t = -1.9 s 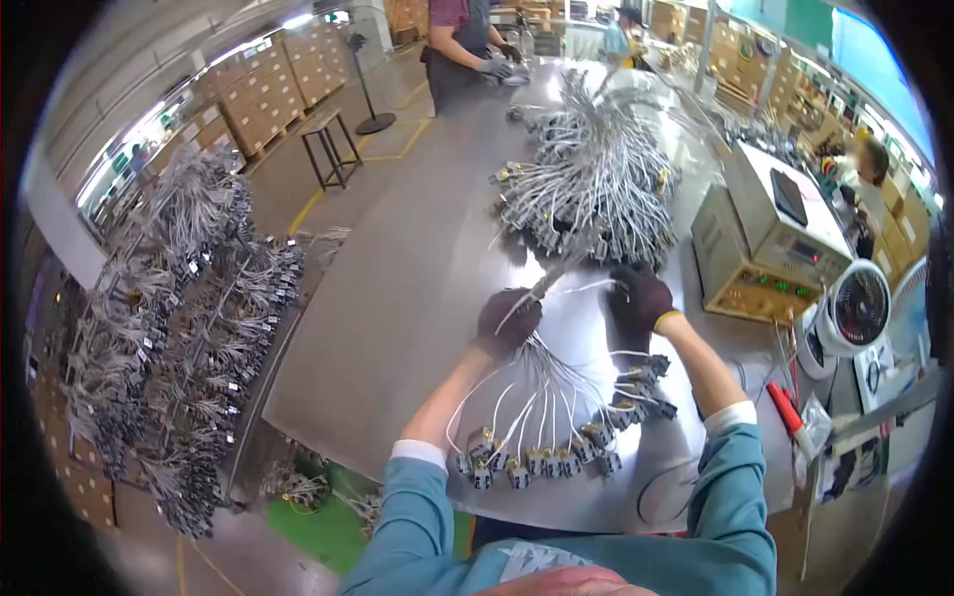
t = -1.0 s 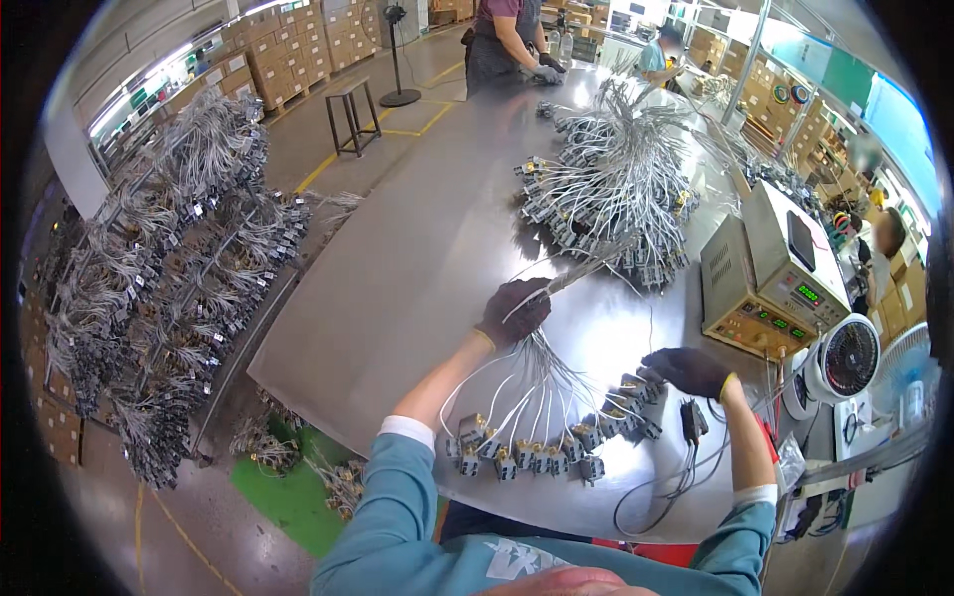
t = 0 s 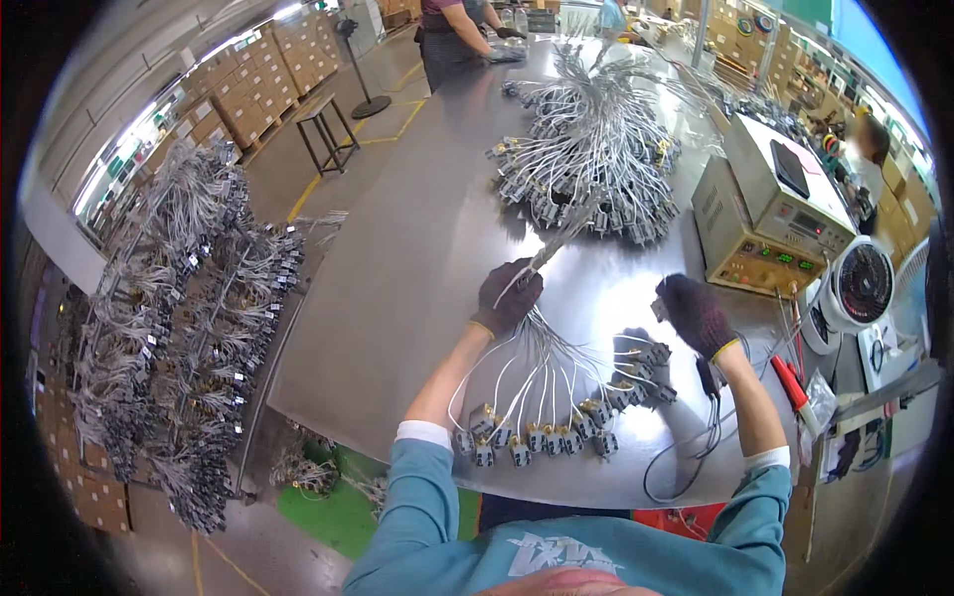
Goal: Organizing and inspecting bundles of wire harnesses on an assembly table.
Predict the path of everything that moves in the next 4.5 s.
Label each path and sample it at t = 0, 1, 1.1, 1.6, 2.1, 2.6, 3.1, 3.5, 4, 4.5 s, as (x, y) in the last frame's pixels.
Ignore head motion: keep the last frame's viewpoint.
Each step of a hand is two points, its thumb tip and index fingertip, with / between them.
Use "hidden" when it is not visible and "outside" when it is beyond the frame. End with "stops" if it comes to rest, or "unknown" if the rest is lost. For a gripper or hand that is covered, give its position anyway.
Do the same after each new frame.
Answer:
bundle of white wire harnesses with grey connectors: (552, 372) (547, 378) (548, 378) (546, 388) (558, 392) (567, 389) (568, 395) (567, 397) (566, 396) (570, 385)
left hand: (535, 282)/(535, 267) (531, 285)/(528, 272) (530, 285)/(528, 272) (504, 334)/(500, 315) (569, 388)/(583, 351) (587, 381)/(609, 344) (584, 381)/(615, 363) (579, 379)/(605, 365) (575, 374)/(605, 359) (582, 353)/(610, 342)
right hand: (662, 291)/(667, 295) (621, 368)/(623, 342) (622, 366)/(623, 341) (628, 363)/(624, 342) (630, 365)/(627, 346) (642, 366)/(642, 345) (708, 383)/(720, 360) (701, 400)/(704, 370) (697, 403)/(710, 382) (701, 394)/(704, 380)

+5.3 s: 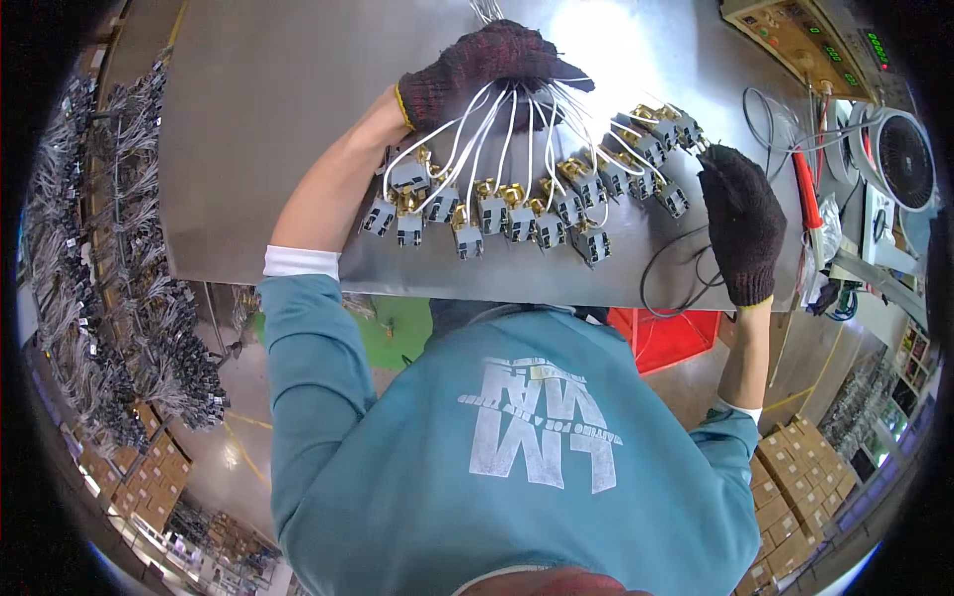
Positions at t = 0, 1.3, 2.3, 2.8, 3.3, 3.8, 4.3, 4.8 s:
black test plug with grey cable: (713, 161) (695, 161) (686, 171) (688, 188) (684, 167) (674, 164) (714, 198) (695, 176)
left hand: (540, 87)/(575, 72) (536, 74)/(574, 68) (527, 81)/(577, 69) (544, 118)/(583, 91) (527, 95)/(563, 69) (531, 95)/(576, 74) (518, 95)/(572, 59) (513, 93)/(560, 60)
right hand: (710, 178)/(718, 152) (695, 185)/(699, 153) (690, 192)/(694, 162) (685, 208)/(687, 190) (680, 190)/(681, 161) (679, 192)/(676, 170) (706, 207)/(712, 177) (699, 205)/(693, 179)

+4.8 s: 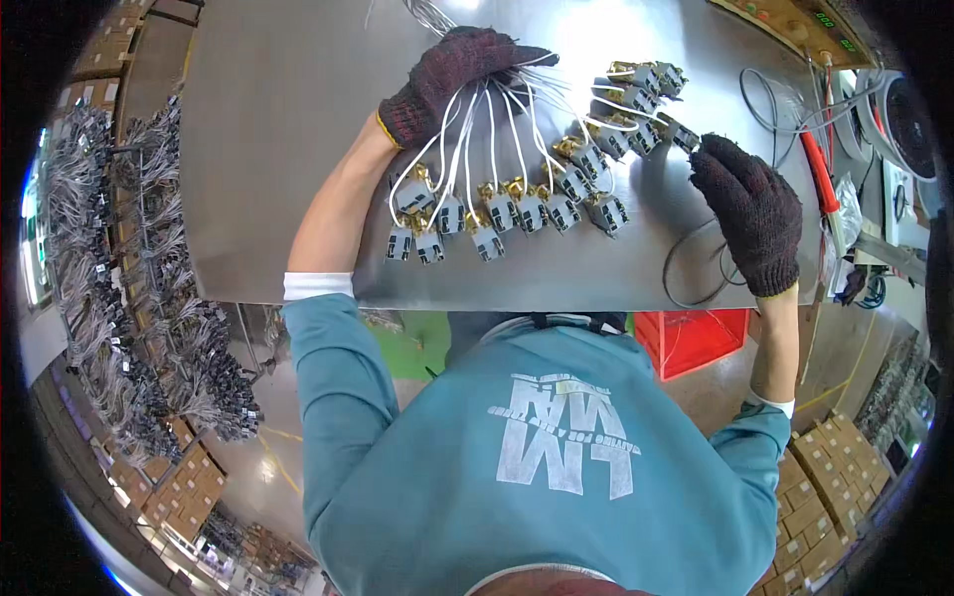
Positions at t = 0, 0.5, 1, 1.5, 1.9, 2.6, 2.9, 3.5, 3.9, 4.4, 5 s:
black test plug with grey cable: (707, 155) (709, 155) (704, 151) (683, 142) (671, 134) (647, 149) (656, 152) (643, 142) (665, 187) (656, 203) (652, 195)
left hand: (513, 92)/(552, 53) (510, 97)/(550, 53) (513, 88)/(558, 52) (515, 89)/(556, 43) (523, 88)/(556, 43) (525, 88)/(551, 41) (523, 86)/(550, 39) (511, 88)/(540, 32) stops
right hand: (716, 186)/(705, 158) (713, 186)/(705, 152) (699, 177)/(697, 141) (679, 174)/(679, 140) (681, 167)/(665, 135) (654, 173)/(651, 142) (655, 173)/(653, 143) (655, 166)/(635, 135) (670, 205)/(668, 169) (662, 226)/(662, 194) (661, 226)/(647, 195)

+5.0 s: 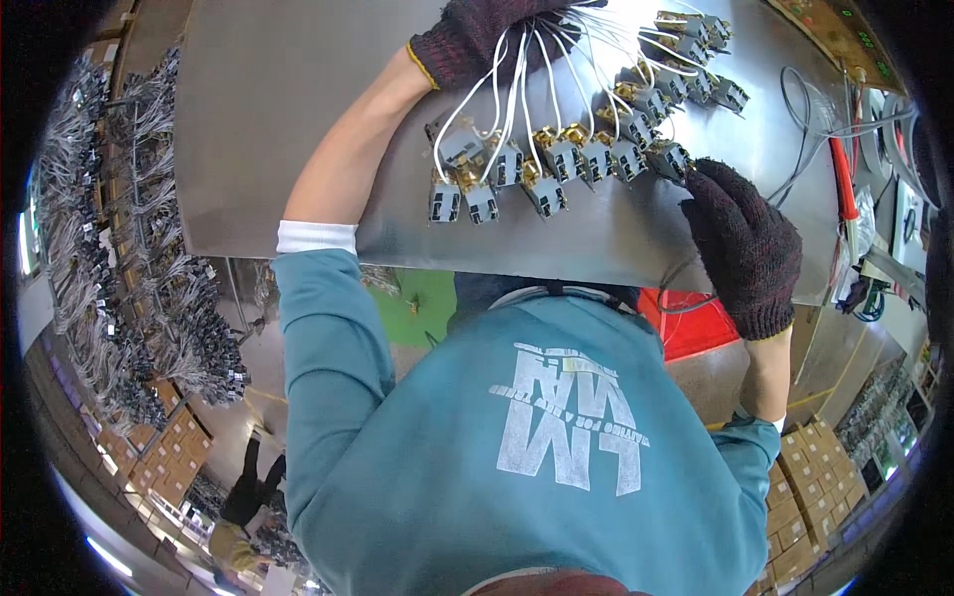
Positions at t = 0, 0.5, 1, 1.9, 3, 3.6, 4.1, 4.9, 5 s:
bundle of white wire harnesses with grey connectors: (566, 77) (569, 80) (572, 79) (566, 72) (579, 70) (569, 69) (579, 63) (589, 61) (593, 62)
black test plug with grey cable: (698, 179) (687, 137) (678, 134) (667, 144) (683, 167) (669, 151) (656, 159) (646, 164) (653, 168)
left hand: (564, 40)/outside (557, 34)/outside (559, 32)/outside (557, 28)/outside (558, 22)/outside (532, 21)/outside (527, 14)/outside (541, 10)/outside (541, 10)/outside
right hand: (702, 213)/(694, 178) (697, 155)/(694, 121) (692, 161)/(680, 131) (684, 172)/(671, 139) (692, 190)/(683, 162) (680, 189)/(668, 160) (663, 187)/(651, 156) (659, 190)/(643, 162) (665, 192)/(652, 163)

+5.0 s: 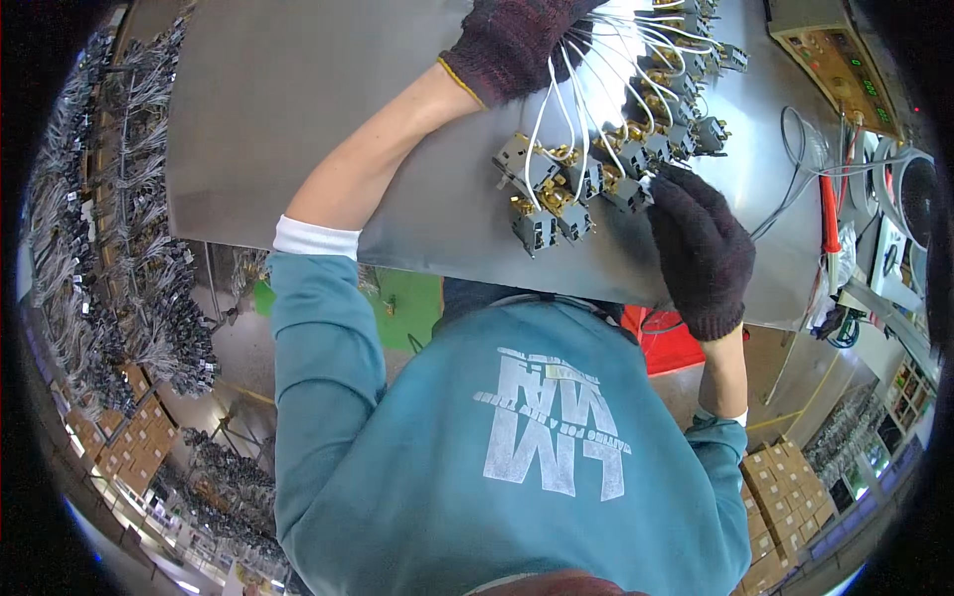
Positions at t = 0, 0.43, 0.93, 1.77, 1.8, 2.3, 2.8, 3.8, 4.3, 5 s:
bundle of white wire harnesses with grey connectors: (611, 86) (610, 77) (624, 78) (650, 30) (649, 28) (646, 17) (647, 21) (633, 17) (633, 23) (620, 14)
black test plug with grey cable: (659, 191) (615, 214) (633, 192) (639, 174) (638, 172) (665, 167) (654, 169) (661, 183) (651, 152) (643, 144)
left hand: (570, 31)/outside (571, 33)/outside (557, 31)/outside (528, 189)/(661, 130) (534, 191)/(666, 128) (570, 196)/(681, 112) (565, 207)/(680, 112) (563, 189)/(674, 108) (575, 182)/(673, 96) (570, 176)/(665, 97)
right hand: (666, 213)/(659, 187) (645, 245)/(639, 221) (650, 234)/(639, 202) (649, 210)/(648, 179) (650, 208)/(650, 178) (670, 200)/(672, 169) (667, 196)/(667, 170) (665, 203)/(671, 176) (658, 175)/(657, 149) (645, 177)/(641, 142)

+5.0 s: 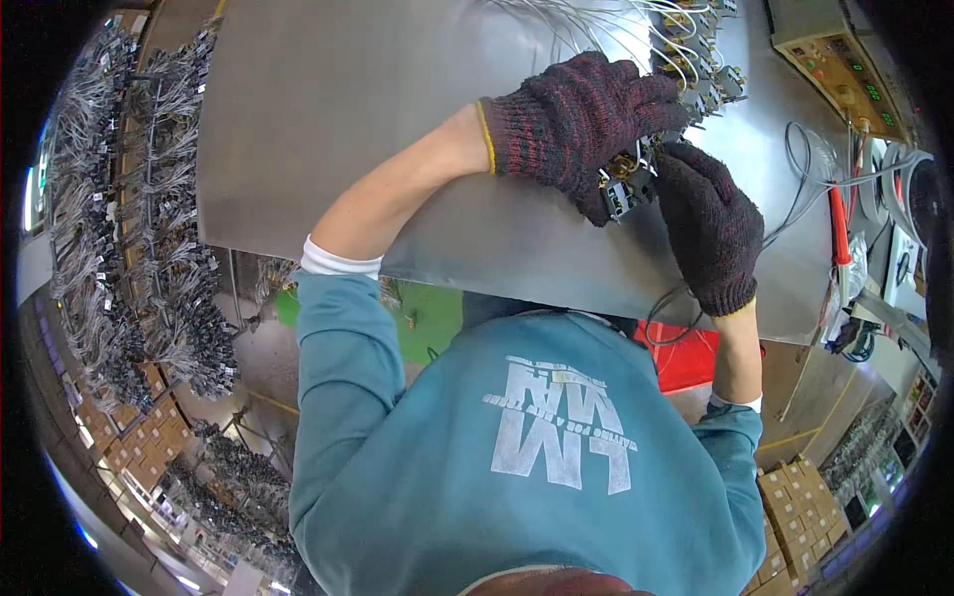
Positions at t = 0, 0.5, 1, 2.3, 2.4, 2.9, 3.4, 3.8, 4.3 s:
bundle of white wire harnesses with grey connectors: (638, 42) (636, 48) (633, 47) outside outside outside (620, 7) (615, 21) (619, 21)
black test plug with grey cable: (662, 161) (666, 171) (667, 201) (632, 175) (640, 181) (678, 183) (693, 182) (693, 202) (665, 185)
left hand: (596, 192)/(680, 116) (594, 191)/(678, 115) (598, 186)/(678, 114) (590, 130)/(616, 51) (570, 124)/(549, 48) (584, 149)/(575, 105) (632, 216)/(604, 174) (640, 207)/(610, 159) (632, 204)/(601, 160)
right hand: (664, 192)/(659, 160) (679, 195)/(676, 160) (677, 222)/(670, 192) (660, 223)/(624, 182) (669, 228)/(639, 187) (685, 211)/(679, 180) (702, 210)/(700, 183) (692, 223)/(693, 195) (675, 206)/(674, 178)

